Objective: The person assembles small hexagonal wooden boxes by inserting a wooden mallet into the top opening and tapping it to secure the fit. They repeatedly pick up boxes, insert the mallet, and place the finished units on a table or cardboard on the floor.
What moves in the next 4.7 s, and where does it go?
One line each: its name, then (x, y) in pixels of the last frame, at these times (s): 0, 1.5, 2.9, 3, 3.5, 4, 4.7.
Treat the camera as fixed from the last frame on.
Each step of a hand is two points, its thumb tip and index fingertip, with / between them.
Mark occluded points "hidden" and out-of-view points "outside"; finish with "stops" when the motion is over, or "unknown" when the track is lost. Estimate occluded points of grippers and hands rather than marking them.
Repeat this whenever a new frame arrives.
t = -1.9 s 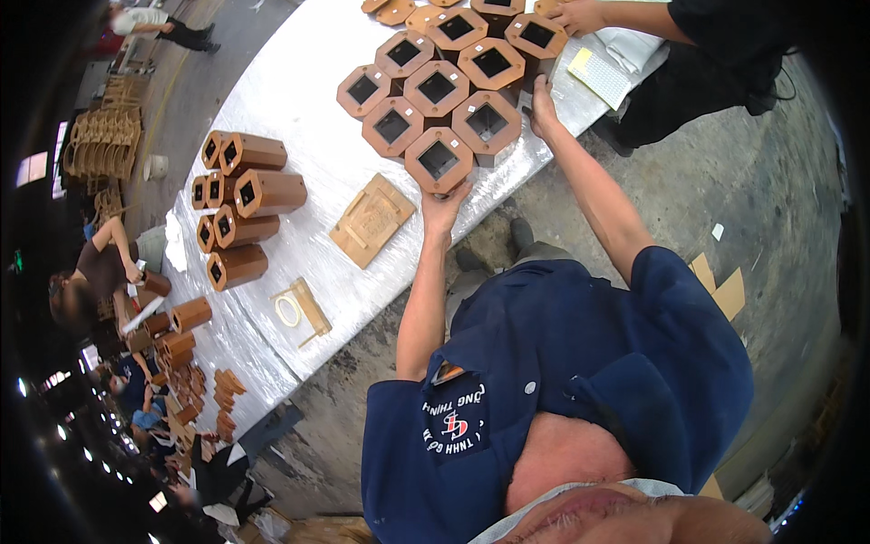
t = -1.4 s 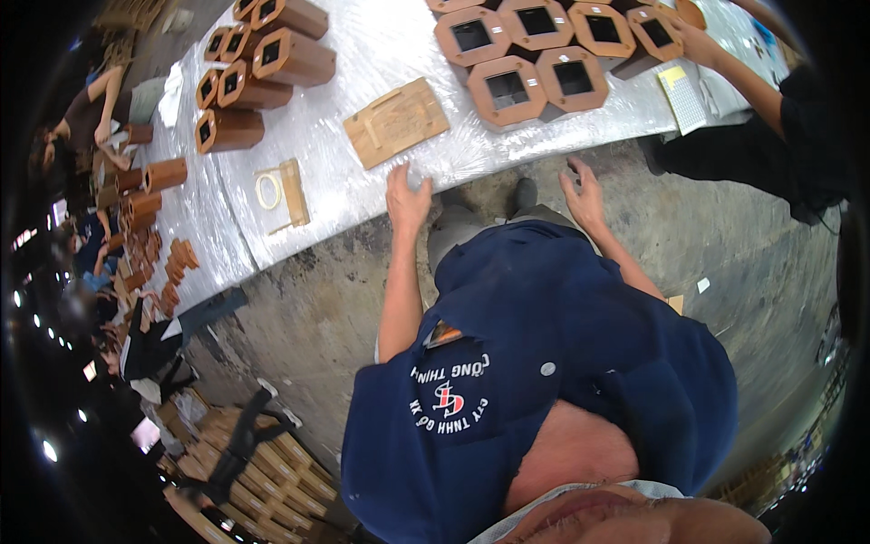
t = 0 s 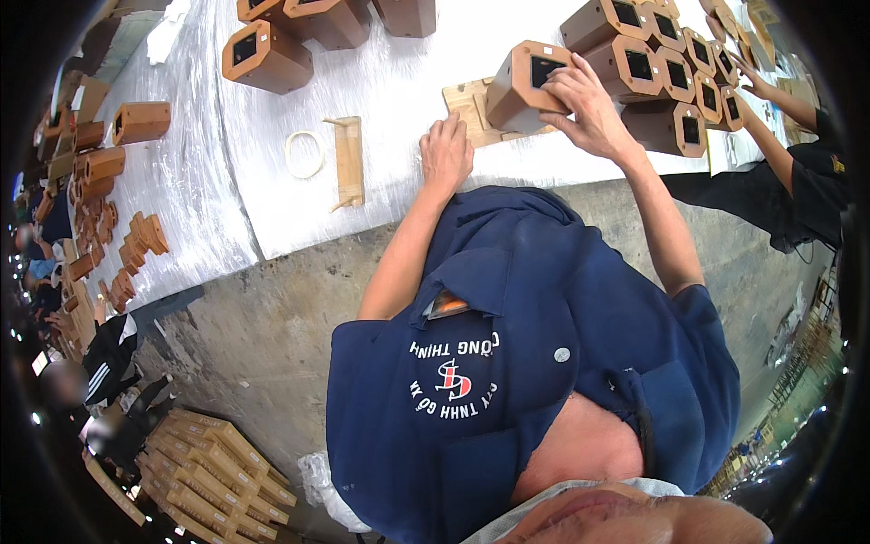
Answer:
brown octagonal wooden box: (527, 87) (495, 90) (501, 94) (497, 89) (546, 74) (522, 56) (429, 56)
left hand: (466, 147)/(462, 127) (518, 149)/(522, 61) (544, 128)/(565, 75) (543, 124)/(559, 70) (467, 87)/(495, 67) (429, 128)/(493, 90) (351, 159)/(415, 87)
right hand: (545, 116)/(547, 89) (581, 72)/(546, 69) (524, 136)/(533, 117) (525, 135)/(532, 116) (571, 169)/(556, 90) (591, 130)/(535, 48) outside

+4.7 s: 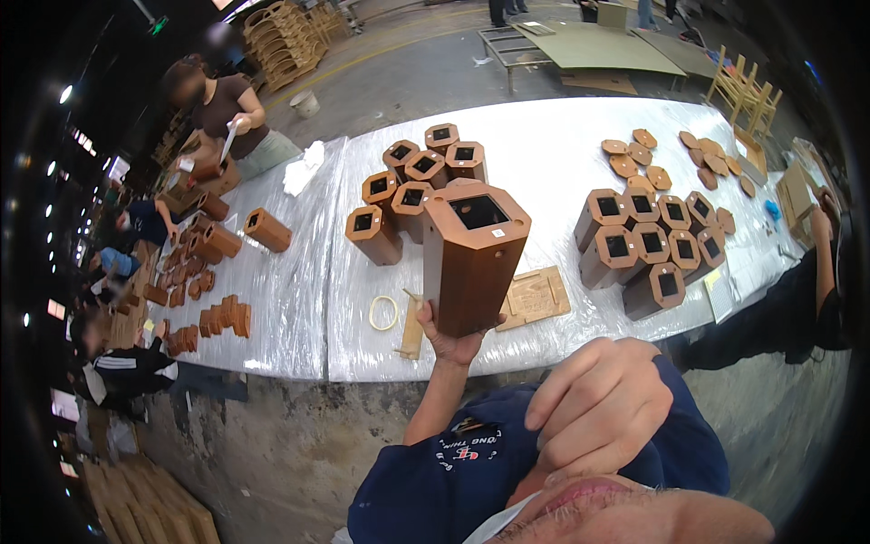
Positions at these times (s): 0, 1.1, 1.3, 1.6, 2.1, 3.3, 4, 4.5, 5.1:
brown octagonal wooden box: (472, 256) (470, 266) (498, 256) (544, 252) (581, 233) (600, 222) (614, 231) (572, 255) (574, 262)
wooden mallet block with two dowels: (413, 328) (413, 328) (413, 328) (413, 328) (413, 328) (462, 320) (425, 301) (451, 271) (501, 288)
left hand: (415, 304)/(456, 272) (410, 330)/(452, 285) (426, 316)/(471, 272) (487, 317)/(502, 270) (462, 328)/(448, 317) (449, 323)/(447, 305) (445, 324)/(404, 286) (472, 318)/(442, 252) (515, 344)/(462, 274)
right hand: (570, 477)/(550, 475) (624, 353)/(653, 219) (541, 306)/(544, 234) (614, 251)/(571, 218) (611, 219)/(569, 203) (633, 215)/(585, 185) (639, 228)/(594, 193) (621, 243)/(582, 202) (613, 284)/(583, 215)

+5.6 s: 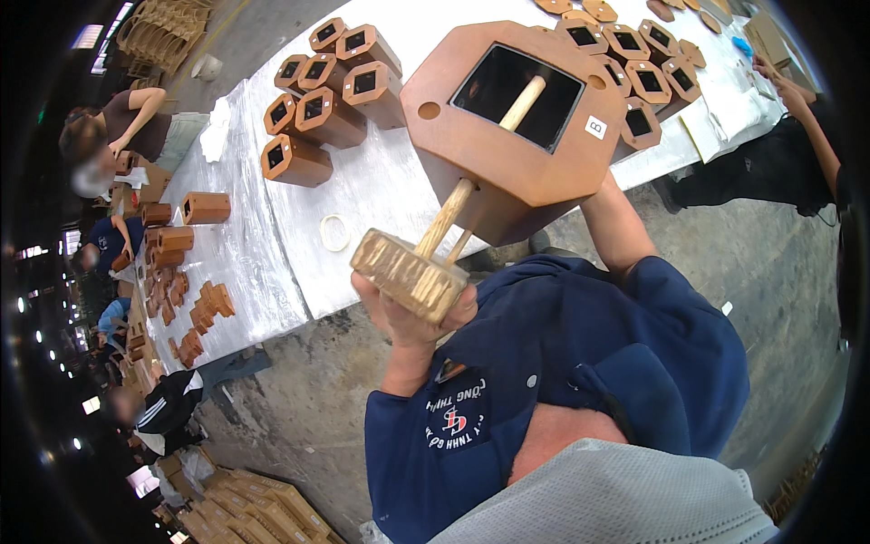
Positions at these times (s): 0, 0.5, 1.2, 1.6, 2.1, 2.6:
brown octagonal wooden box: (510, 129) (529, 108) (460, 126) (483, 122) (475, 110) (468, 101)
wooden mallet block with two dowels: (411, 275) (408, 294) (370, 169) (351, 128) (248, 249) (364, 231)
left hand: (472, 289)/(366, 278) (477, 308)/(379, 318) (418, 195)/(351, 155) (344, 111)/(344, 99) (297, 281)/(198, 263) (433, 250)/(318, 251)
right hand: (559, 167)/(499, 72) (570, 158)/(511, 60) (510, 173)/(467, 73) (521, 80)/(449, 82) (549, 68)/(489, 36) (523, 136)/(455, 69)

